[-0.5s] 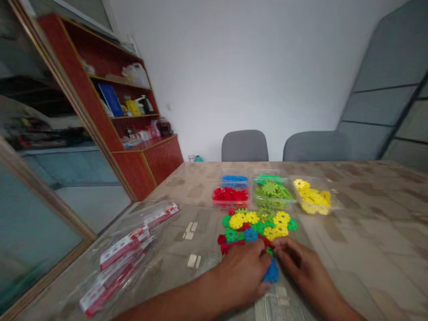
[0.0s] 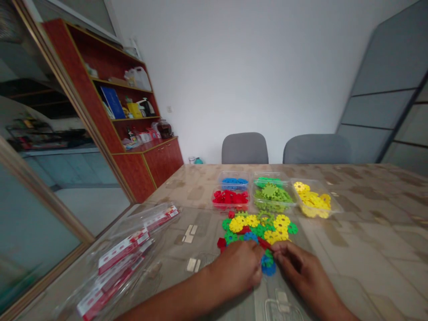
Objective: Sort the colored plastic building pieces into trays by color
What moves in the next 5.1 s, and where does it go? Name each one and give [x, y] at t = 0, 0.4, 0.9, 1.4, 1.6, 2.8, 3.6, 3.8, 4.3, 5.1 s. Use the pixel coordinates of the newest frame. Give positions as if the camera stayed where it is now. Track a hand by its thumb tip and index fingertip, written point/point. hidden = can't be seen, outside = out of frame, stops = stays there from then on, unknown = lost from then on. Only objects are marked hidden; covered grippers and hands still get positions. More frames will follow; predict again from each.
first bunch of yellow snowflake discs: [279, 231] [279, 231] [279, 231] [279, 231] [279, 231] [287, 245] [280, 237] [283, 238] [301, 240] [315, 200]
left hand: [256, 267]/[262, 265] [236, 186]/[234, 181] [237, 196]/[237, 193] [223, 238]/[226, 237] [222, 247]/[227, 241] [226, 264]/[230, 252] [228, 263]/[229, 253] [227, 261]/[229, 251] [225, 262]/[228, 252] [223, 264]/[228, 254]
right hand: [275, 253]/[271, 256] [274, 251]/[273, 260] [286, 237]/[282, 243] [266, 281]/[263, 290] [289, 239]/[290, 249] [294, 245]/[288, 246] [286, 237]/[281, 229] [286, 241]/[283, 233] [302, 242]/[299, 235] unknown

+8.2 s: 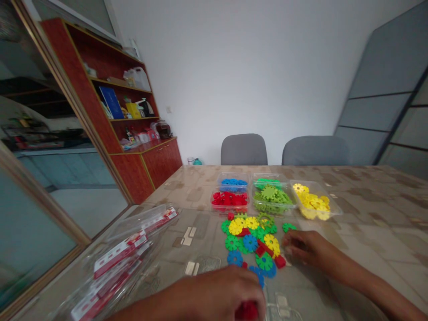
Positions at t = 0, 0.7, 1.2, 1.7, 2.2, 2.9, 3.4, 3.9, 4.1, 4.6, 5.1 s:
pile of mixed colored plastic pieces: [253, 240] [253, 240] [252, 243] [260, 270] [263, 289] [262, 294] stops
bunch of red plastic pieces: [246, 311] [231, 197] hidden hidden hidden hidden hidden hidden hidden hidden hidden
second bunch of yellow snowflake discs: hidden hidden hidden [292, 280] [292, 280] [298, 286] [295, 286] [293, 286] [294, 283] [297, 274] [295, 274]
bunch of blue snowflake discs: [255, 273] [255, 273] [255, 273] [256, 290] [258, 316] outside stops
bunch of lime green gears and grids: [265, 220] [265, 220] [251, 218] [260, 244] [266, 267] stops
left hand: [248, 302]/[253, 301] [227, 205]/[232, 208] [246, 248]/[246, 225] [248, 244]/[247, 223] [253, 262]/[258, 241] [233, 251]/[242, 249] [236, 262]/[246, 267] [238, 279]/[244, 283] [232, 269]/[239, 270] [231, 275]/[235, 276] [232, 281]/[238, 277]
right hand: [286, 248]/[290, 255] [284, 229]/[278, 223] [257, 236]/[254, 221] [284, 236]/[280, 224] [275, 251]/[264, 244] [310, 308]/[303, 303] outside/[289, 307] [290, 291]/[283, 293] [296, 280]/[286, 272] [305, 285]/[295, 275] [307, 285]/[298, 268]

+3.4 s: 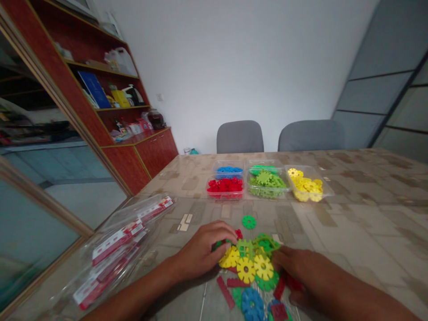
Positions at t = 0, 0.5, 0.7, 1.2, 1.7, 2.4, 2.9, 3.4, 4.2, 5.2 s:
second bunch of yellow snowflake discs: [285, 262] [283, 262] [284, 259] [287, 251] [286, 251] [281, 248] [266, 261] [249, 270] [309, 185] [309, 185]
bunch of blue snowflake discs: [253, 305] [253, 305] [253, 305] [253, 305] [253, 305] [253, 305] [253, 305] [253, 305] [253, 305] [257, 296]
left hand: [229, 243]/[239, 247] [231, 258]/[237, 261] [226, 250]/[233, 251] [225, 255]/[230, 256] [226, 261]/[231, 256] [226, 279]/[235, 251] [228, 275]/[233, 255] [225, 277]/[235, 257] [224, 262]/[234, 248] [254, 311]/[254, 283]
right hand: [301, 293]/[280, 280] [280, 266]/[274, 268] [286, 256]/[277, 250] [295, 260]/[286, 252] [296, 260]/[288, 245] [286, 254]/[275, 251] [277, 274]/[263, 263] [262, 280]/[246, 264] [319, 179]/[321, 184] [279, 287]/[278, 289]

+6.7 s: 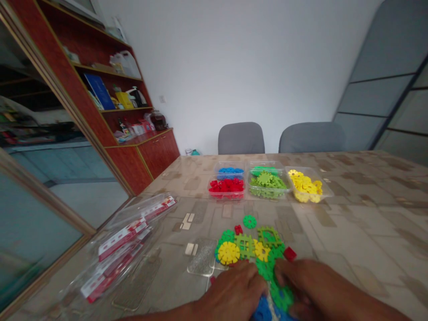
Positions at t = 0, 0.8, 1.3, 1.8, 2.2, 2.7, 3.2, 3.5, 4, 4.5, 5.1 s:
bunch of blue snowflake discs: [263, 309] [259, 314] [249, 309] [231, 299] [212, 264] [207, 278] [206, 274] [206, 263] [208, 265] [214, 261] [222, 256]
blue snowflake disc: [282, 314] [283, 307] [284, 305] [292, 301] [289, 303] [289, 300] [284, 297] [281, 296] [277, 298] [273, 302] [271, 308]
left hand: [260, 319]/[263, 298] outside/[259, 309] outside/[256, 303] [228, 311]/[227, 307] [214, 271]/[223, 260] [210, 275]/[226, 260] [212, 268]/[227, 252] [211, 261]/[221, 253] [215, 262]/[227, 248] [214, 260]/[228, 257] [222, 264]/[221, 250]
right hand: [296, 302]/[283, 290] [295, 300]/[281, 288] [296, 314]/[273, 299] [307, 315]/[283, 301] [296, 307]/[284, 301] [295, 308]/[286, 300] [289, 304]/[271, 294] [286, 300]/[268, 295] [285, 300]/[269, 299] [285, 304]/[265, 303] [279, 316]/[262, 308]

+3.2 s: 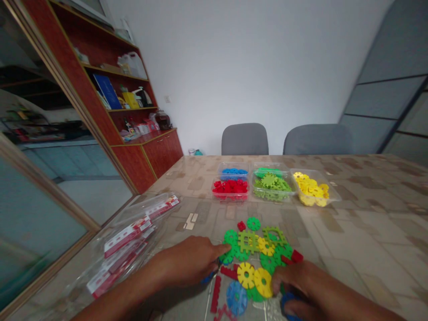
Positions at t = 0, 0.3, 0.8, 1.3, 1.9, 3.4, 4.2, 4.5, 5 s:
bunch of blue snowflake discs: [209, 275] [209, 264] [211, 266] [217, 262] [225, 258] [238, 307] [245, 262] [228, 184] [235, 172]
blue snowflake disc: [290, 302] [286, 301] [282, 303] [278, 307] [275, 313] [265, 311] [250, 265] [230, 184] hidden
left hand: [215, 269]/[231, 253] [214, 262]/[225, 255] [218, 263]/[230, 250] [218, 262]/[232, 258] [225, 266]/[225, 251] outside/[238, 298] [242, 271]/[242, 263] [235, 184]/[233, 183] [239, 172]/[237, 170]
right hand: [294, 310]/[276, 298] [291, 306]/[273, 299] [290, 306]/[274, 303] [290, 309]/[269, 308] outside/[267, 312] outside/[276, 304] [263, 276]/[268, 280] [268, 267]/[272, 274] [293, 238]/[294, 248]

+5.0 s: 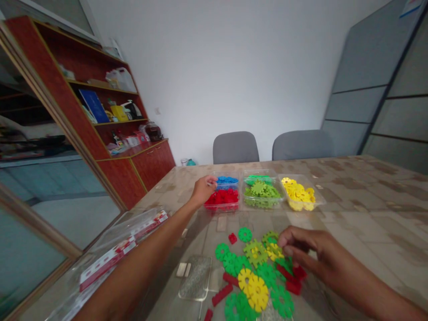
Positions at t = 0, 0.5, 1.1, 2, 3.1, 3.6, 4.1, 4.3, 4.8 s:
bunch of lime green gears and grids: [263, 248] [263, 248] [263, 248] [263, 248] [267, 252] [258, 252] [254, 186] [256, 190] [259, 191]
left hand: [227, 182]/[226, 180] [223, 288]/[233, 267] [228, 287]/[239, 284] [240, 316]/[250, 289] [228, 258]/[234, 257] [226, 257]/[232, 256] [226, 259]/[233, 259] [224, 259]/[232, 258] [227, 262]/[234, 261]
right hand: [281, 248]/[283, 258] [293, 286]/[287, 286] [277, 258]/[274, 262] [295, 287]/[277, 274] [282, 267]/[270, 245] [267, 270]/[251, 247] [252, 193]/[251, 180] [252, 186]/[252, 181] [260, 188]/[259, 184]

